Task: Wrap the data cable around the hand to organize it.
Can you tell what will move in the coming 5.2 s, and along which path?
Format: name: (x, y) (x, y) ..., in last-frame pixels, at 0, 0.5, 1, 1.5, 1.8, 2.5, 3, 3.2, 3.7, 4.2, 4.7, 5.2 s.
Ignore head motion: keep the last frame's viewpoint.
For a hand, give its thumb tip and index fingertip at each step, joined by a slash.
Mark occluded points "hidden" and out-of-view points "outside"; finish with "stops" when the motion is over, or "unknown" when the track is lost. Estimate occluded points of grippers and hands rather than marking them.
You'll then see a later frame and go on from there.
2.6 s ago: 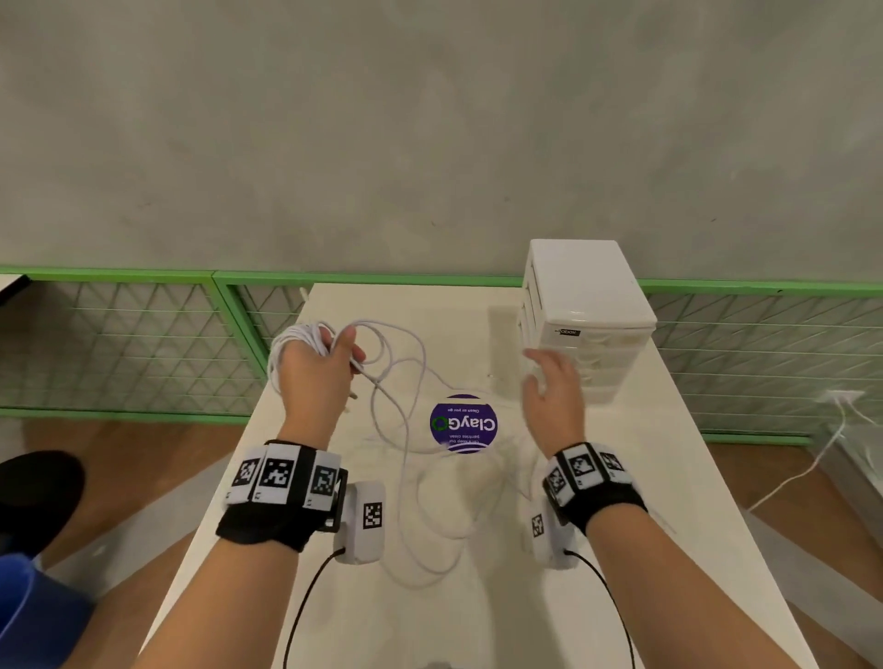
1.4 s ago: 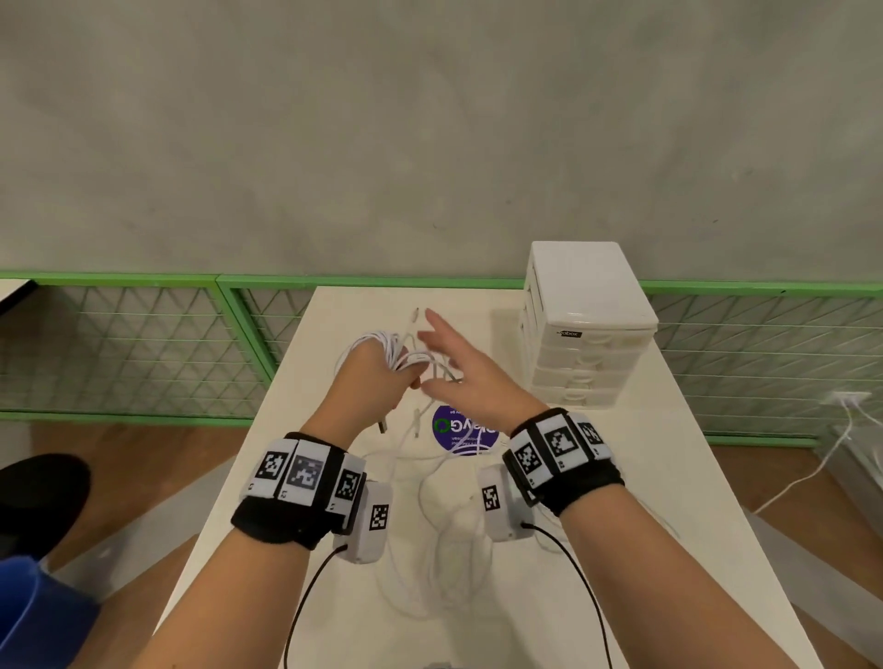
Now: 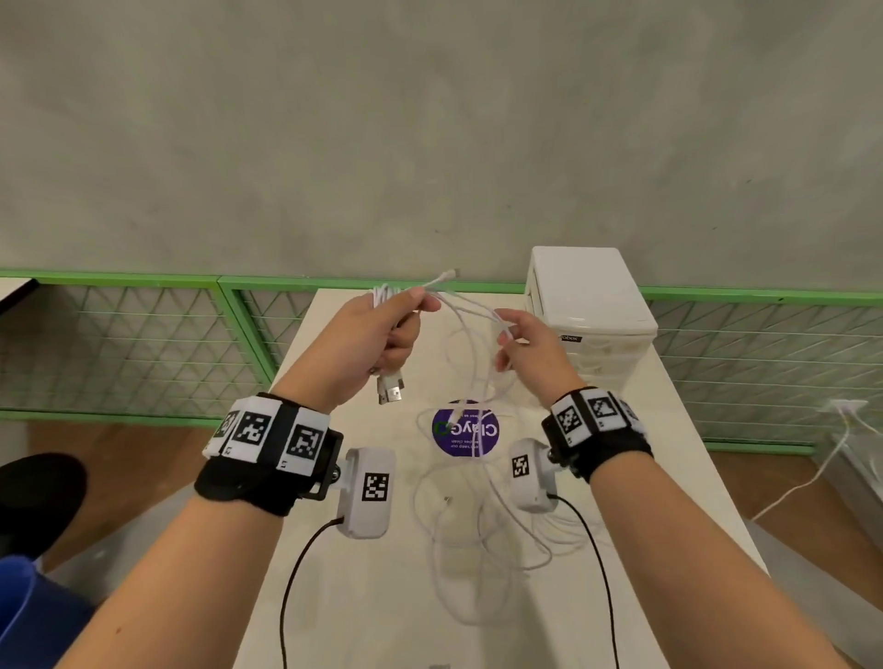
white data cable: (392, 299) (391, 304) (409, 321) (333, 279) (408, 374) (399, 399) (389, 301) (358, 298) (423, 355) (434, 301) (359, 298) (434, 368)
left hand: (415, 291)/(435, 315) (409, 300)/(411, 327) (428, 297)/(425, 335) (369, 269)/(381, 274) (433, 354)/(412, 397) (416, 419)/(382, 434) (385, 261)/(417, 289) (369, 274)/(378, 285) (456, 334)/(443, 387) (417, 259)/(445, 315) (410, 311)/(398, 321) (464, 376)/(430, 403)
right hand: (506, 336)/(494, 316) (487, 346)/(485, 295) (434, 334)/(422, 344) (399, 393)/(398, 401) (418, 380)/(420, 384) (458, 343)/(453, 336) (424, 393)/(415, 397) (412, 414)/(397, 406) (437, 356)/(454, 328) (447, 357)/(426, 357) (416, 395)/(401, 406) (458, 363)/(456, 366)

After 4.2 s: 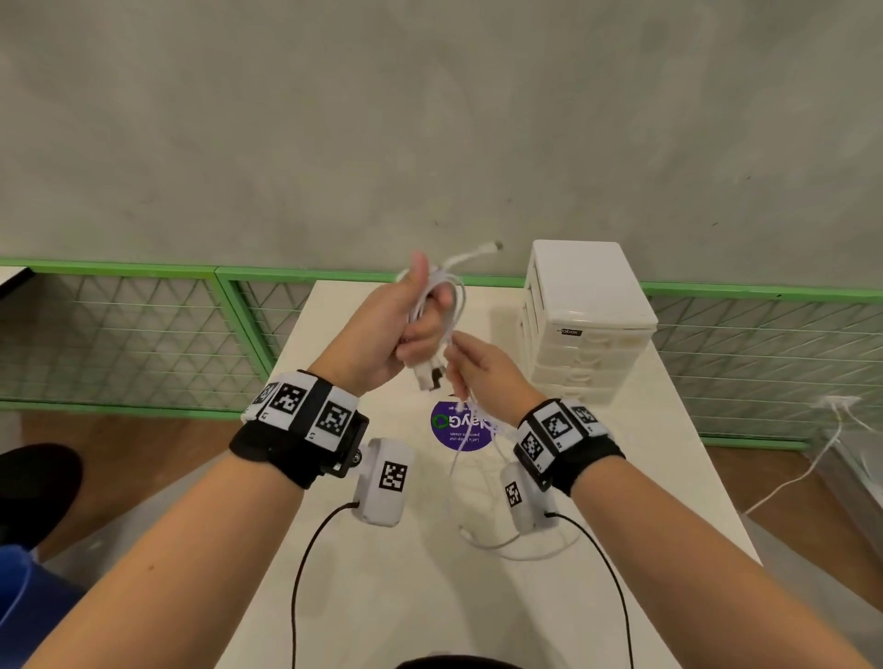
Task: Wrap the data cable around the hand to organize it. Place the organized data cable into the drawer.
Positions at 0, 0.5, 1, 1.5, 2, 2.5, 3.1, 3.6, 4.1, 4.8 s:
white data cable: (436, 292) (360, 289) (435, 360) (430, 316) (372, 292) (400, 375) (376, 282) (430, 272) (402, 267) (414, 358)
left hand: (420, 249)/(447, 307) (410, 303)/(398, 313) (465, 368)/(430, 395) (414, 264)/(451, 333) (420, 291)/(417, 302) (422, 421)/(393, 402) (426, 280)/(431, 329) (457, 267)/(435, 313) (369, 210)/(401, 256) (444, 337)/(420, 379)
right hand: (447, 349)/(426, 349) (417, 387)/(402, 397) (459, 355)/(456, 358) (425, 422)/(421, 391) (415, 426)/(413, 429) (535, 384)/(511, 376) (463, 394)/(449, 398) (417, 352)/(449, 270) (418, 358)/(409, 369) (426, 357)/(440, 342)

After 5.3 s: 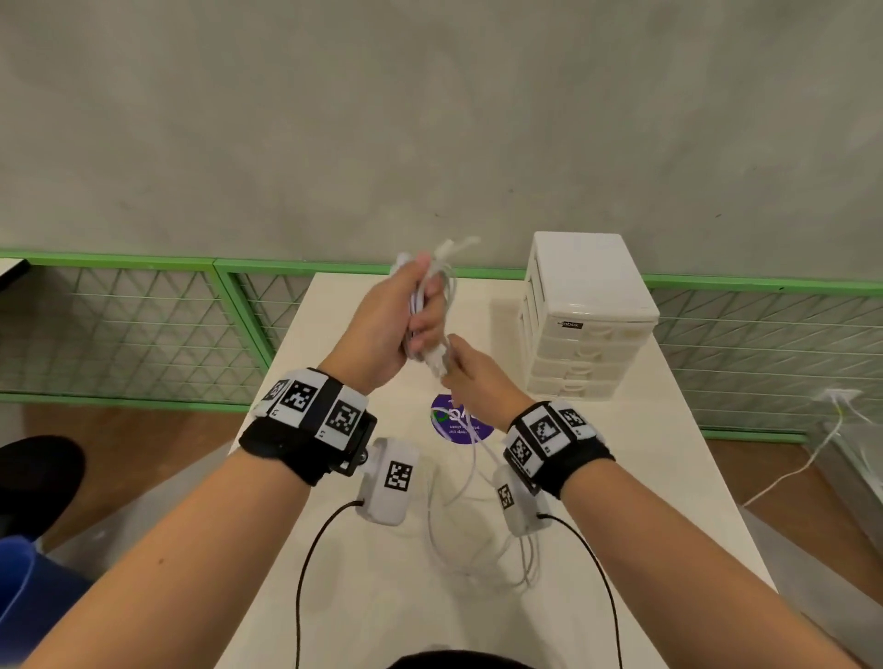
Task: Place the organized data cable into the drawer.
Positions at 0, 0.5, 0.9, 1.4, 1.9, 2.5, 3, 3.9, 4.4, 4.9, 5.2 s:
white data cable: (426, 292) (386, 312) (429, 357) (408, 286) (375, 319) (386, 308) (418, 350) (346, 271) (419, 350) (374, 282) (318, 304)
left hand: (423, 253)/(432, 295) (436, 316)/(404, 360) (460, 376)/(425, 390) (390, 238)/(426, 276) (429, 336)/(401, 359) (427, 333)/(400, 358) (441, 368)/(417, 385) (372, 246)/(376, 256) (451, 360)/(426, 384) (372, 231)/(391, 265) (367, 287)/(365, 310)
right hand: (438, 355)/(431, 363) (425, 362)/(416, 371) (469, 348)/(462, 350) (421, 383)/(417, 400) (438, 361)/(435, 383) (482, 382)/(482, 360) (473, 339)/(460, 344) (415, 435)/(428, 441) (450, 333)/(450, 341) (440, 396)/(431, 410) (423, 418)/(403, 409)

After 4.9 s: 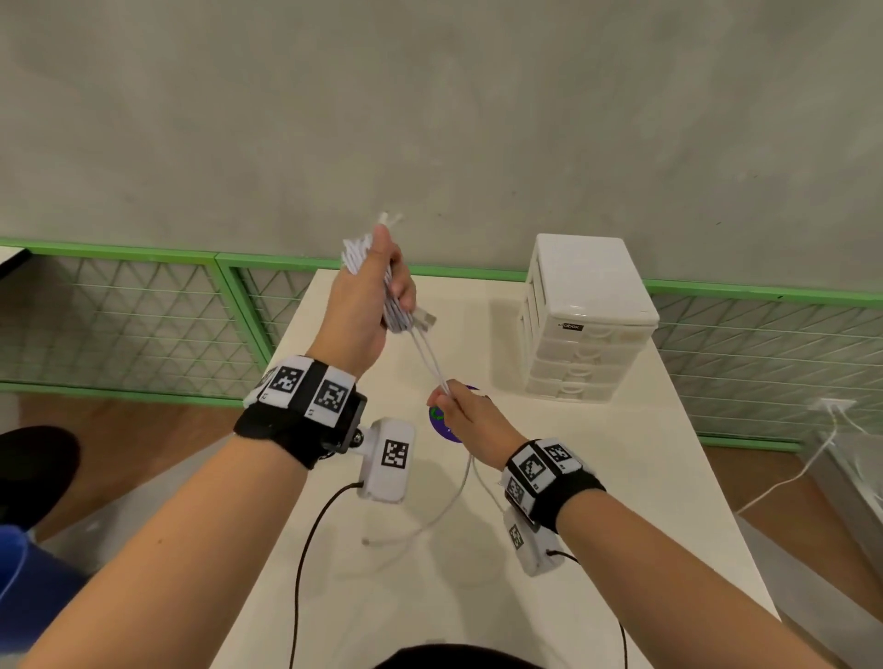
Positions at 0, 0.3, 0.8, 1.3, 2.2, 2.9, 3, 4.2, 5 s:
white data cable: (378, 279) (321, 299) (415, 371) (432, 327) (444, 341) (451, 396) (443, 406) (684, 372) (664, 357)
left hand: (378, 227)/(396, 262) (371, 283)/(368, 307) (452, 375)/(422, 401) (443, 311)/(398, 349) (449, 327)/(456, 328) (461, 378)/(444, 349) (473, 391)/(460, 373) (594, 406)/(589, 407) (570, 395)/(572, 398)
right hand: (440, 394)/(431, 407) (423, 415)/(403, 405) (436, 354)/(438, 351) (452, 321)/(439, 344) (460, 319)/(442, 321) (460, 376)/(451, 361) (459, 390)/(446, 373) (673, 310)/(668, 292) (641, 318)/(642, 317)

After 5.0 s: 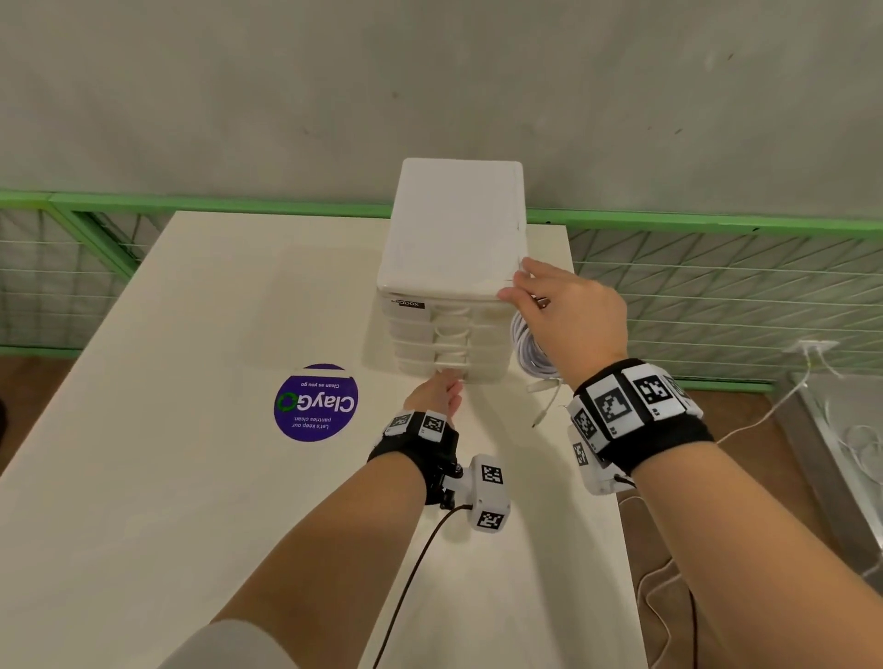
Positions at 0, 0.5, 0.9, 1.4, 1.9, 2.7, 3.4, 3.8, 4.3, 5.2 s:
white data cable: (533, 345) (527, 352) (524, 355) (467, 389) (455, 401) (451, 408) (438, 406) (434, 409) (444, 390) (460, 386)
translucent white plastic drawer: (450, 368) (447, 399) (443, 422) (444, 425) (442, 415) (442, 415) (442, 415) (442, 415) (450, 403) (457, 401)
left hand: (454, 374)/(458, 377) (455, 431)/(456, 434) (453, 471)/(453, 470) (446, 491)/(442, 501) (457, 433)/(434, 402) (465, 450)/(445, 390) (412, 396)/(428, 386) (393, 262)/(369, 257) (419, 267)/(398, 256) (422, 270)/(403, 261)
right hand: (503, 289)/(511, 285) (505, 288)/(515, 271) (504, 286)/(515, 270) (496, 333)/(487, 349) (487, 356)/(477, 373) (462, 409)/(480, 373) (407, 463)/(423, 401) (413, 490)/(430, 420) (435, 427)/(434, 375) (469, 432)/(443, 414)

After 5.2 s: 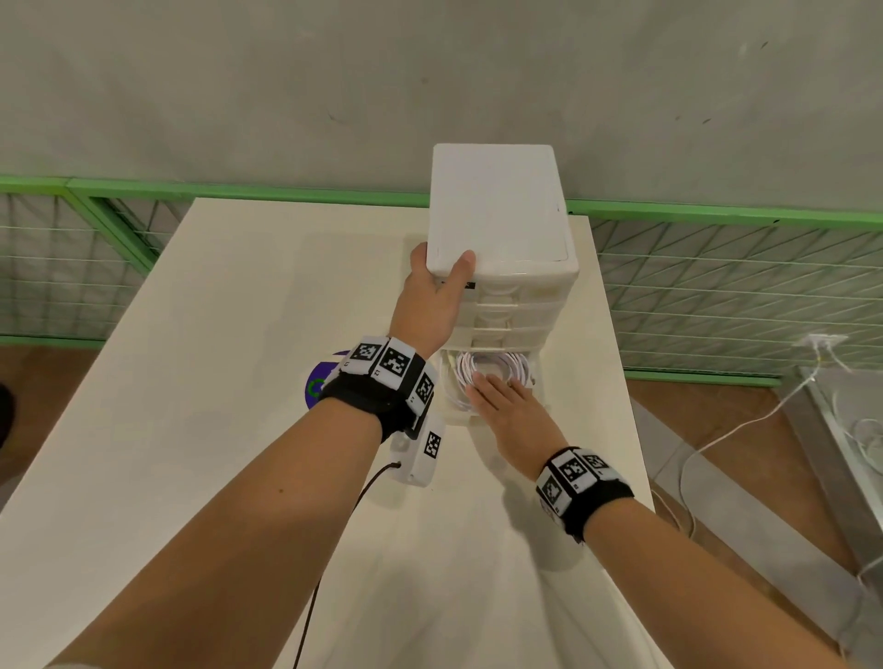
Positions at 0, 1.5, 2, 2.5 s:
white data cable: (493, 372) (487, 379) (473, 373) (477, 364)
right hand: (504, 417)/(474, 400) (479, 426)/(474, 362) (471, 416)/(469, 351) (513, 397)/(484, 371)

